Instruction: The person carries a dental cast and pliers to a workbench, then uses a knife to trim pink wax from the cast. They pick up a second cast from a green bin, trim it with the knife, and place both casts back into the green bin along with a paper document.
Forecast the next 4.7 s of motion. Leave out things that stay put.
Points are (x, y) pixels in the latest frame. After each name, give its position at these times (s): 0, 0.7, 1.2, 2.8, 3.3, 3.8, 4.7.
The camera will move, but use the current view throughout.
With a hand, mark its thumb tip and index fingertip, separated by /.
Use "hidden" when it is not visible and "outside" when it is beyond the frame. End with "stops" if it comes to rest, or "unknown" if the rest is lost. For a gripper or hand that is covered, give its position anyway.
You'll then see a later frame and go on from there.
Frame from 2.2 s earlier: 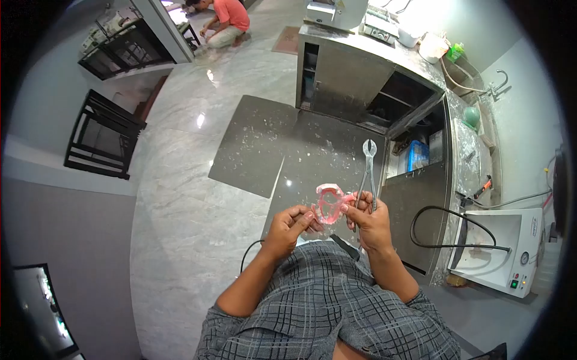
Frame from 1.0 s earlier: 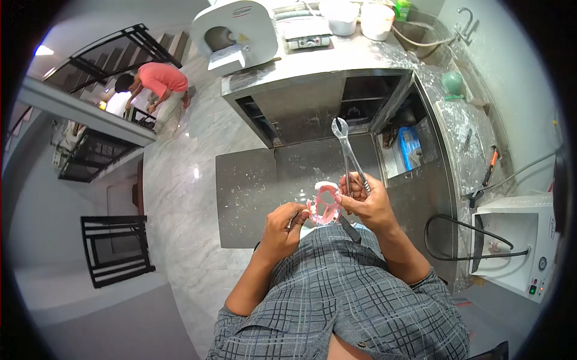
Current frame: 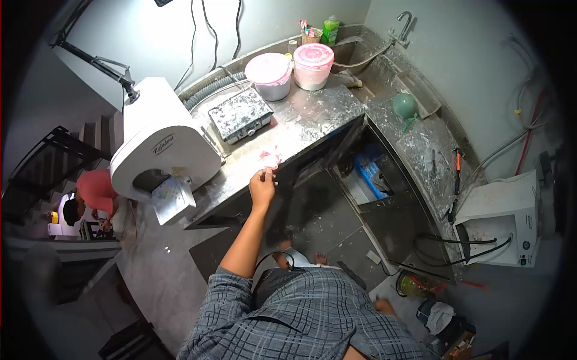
pink denture casting with sprues: (269, 158) (330, 150) (309, 145) (241, 115) hidden hidden hidden
metal pliers: hidden hidden hidden (344, 333) outside outside outside
left hand: (269, 167)/(273, 170) (302, 162)/(315, 151) (281, 161)/(292, 151) (253, 273)/(256, 265) (348, 298)/(347, 295) (393, 343)/(394, 339) outside
right hand: (365, 301)/(368, 306) (354, 299)/(353, 305) (346, 306)/(347, 312) (336, 336)/(336, 342) outside outside outside

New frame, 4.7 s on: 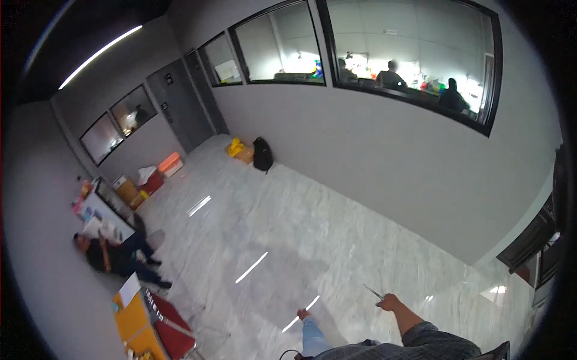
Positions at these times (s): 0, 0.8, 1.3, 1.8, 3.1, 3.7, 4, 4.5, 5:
metal pliers: (375, 293) hidden hidden (223, 127) (213, 95) (220, 89) (222, 86) (232, 89) (254, 84)
dark gray door: (207, 94) (207, 94) (207, 94) (207, 94) (207, 94) (215, 78) (220, 73) (227, 68) (226, 75)
left hand: (287, 344)/(285, 344) (232, 229)/(231, 232) unknown
right hand: (373, 303)/(383, 301) (326, 247)/(332, 250) unknown

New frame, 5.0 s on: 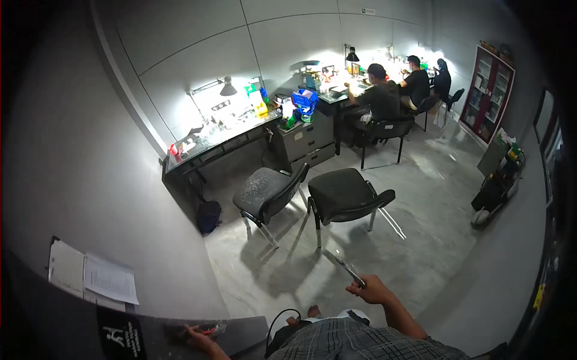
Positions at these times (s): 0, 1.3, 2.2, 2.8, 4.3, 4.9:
metal pliers: (350, 271) (243, 205) (181, 179) (171, 147) (249, 134) (265, 118)
left hand: (184, 322)/(195, 326) (250, 207)/(247, 211) (185, 178)/(188, 180) (174, 148)/(177, 149) (248, 141)/(247, 134) (210, 138)/(205, 138)
right hand: (347, 288)/(357, 289) (252, 206)/(250, 214) (277, 197)/(299, 195) (277, 218)/(288, 222) (247, 133)/(247, 136) (264, 119)/(265, 116)

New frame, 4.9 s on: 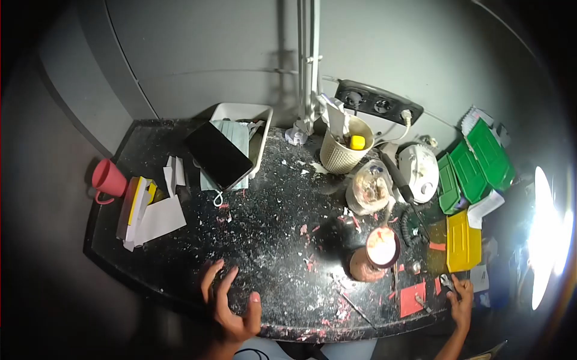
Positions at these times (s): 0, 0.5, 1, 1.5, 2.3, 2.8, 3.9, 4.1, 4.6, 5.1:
blue dental cast: hidden hidden hidden (466, 252) (466, 252) (487, 259) (378, 322) (365, 321) (351, 308) (356, 315)
left hand: (254, 296)/(233, 269) (264, 287)/(238, 259) (274, 281)/(252, 260) (271, 276)/(252, 260) (260, 283)/(242, 266) (282, 303)/(268, 289) (385, 330)/(388, 313) (376, 338)/(372, 305) (354, 308)/(347, 302) (367, 316)/(363, 300)
right hand: (447, 293)/(454, 276) (450, 283)/(453, 271) (444, 302)/(450, 294) (426, 317)/(432, 309) (475, 257)/(478, 250) (485, 262)/(493, 258) (390, 324)/(398, 315) (374, 320)/(381, 310) (360, 313)/(362, 307) (364, 315)/(363, 312)

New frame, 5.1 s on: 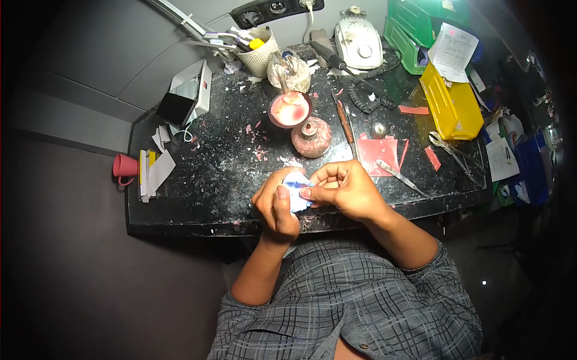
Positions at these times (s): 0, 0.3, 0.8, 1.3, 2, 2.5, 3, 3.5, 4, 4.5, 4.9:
blue dental cast: (298, 191) (285, 194) (294, 200) (297, 205) (293, 199) (296, 200) (297, 201) (291, 194) (268, 190) (315, 208) (284, 197)
small pink partial denture: hidden (295, 199) (299, 209) (301, 213) (300, 207) (301, 208) (305, 209) (301, 207) (400, 175) (420, 171) (427, 169)
flat metal knife: (402, 178) (402, 178) (402, 178) (402, 178) (402, 178) (402, 178) (402, 178) (402, 178) (402, 178) (418, 170) (441, 171)
left hand: (280, 180)/(297, 171) (243, 188)/(290, 170) (237, 178)/(307, 186) (241, 185)/(310, 192) (232, 184)/(301, 181) (236, 182)/(304, 189) (239, 180)/(305, 195) (233, 171)/(304, 180) (218, 181)/(275, 172) (311, 207)/(321, 191) (266, 183)/(287, 179)
right hand: (305, 190)/(309, 188) (300, 203)/(305, 191) (307, 218)/(301, 196) (309, 221)/(303, 200) (303, 220)/(299, 200) (304, 219)/(300, 201) (304, 218)/(301, 204) (305, 213)/(304, 199) (399, 176)/(404, 170) (418, 173)/(423, 168) (428, 170)/(427, 163)

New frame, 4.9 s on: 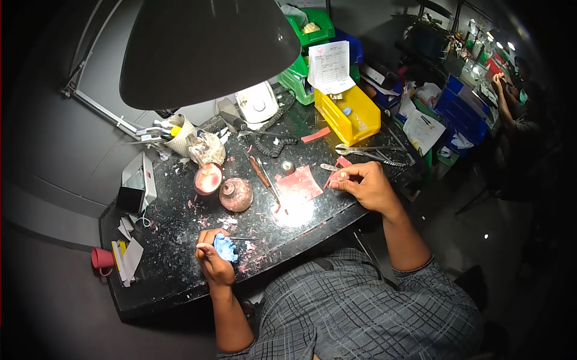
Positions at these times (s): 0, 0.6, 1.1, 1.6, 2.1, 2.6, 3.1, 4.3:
blue dental cast: (225, 247) (229, 252) (231, 253) (233, 253) (240, 254) (240, 255) (247, 255) (255, 253)
small pink partial denture: (337, 178) (332, 191) (334, 188) (329, 190) (312, 214) (309, 212) (308, 217) (320, 207)
left hand: (202, 239)/(225, 233) (193, 247)/(231, 236) (193, 248)/(234, 237) (195, 247)/(237, 238) (205, 246)/(246, 239) (206, 249)/(245, 238) (227, 245)/(252, 238) (249, 239)/(259, 233)
right hand: (338, 179)/(335, 174) (338, 193)/(330, 199) (346, 183)/(340, 194) (332, 195)/(328, 198) (321, 214)/(324, 208) (320, 214)/(323, 207) (319, 215)/(312, 219) (331, 206)/(320, 195)

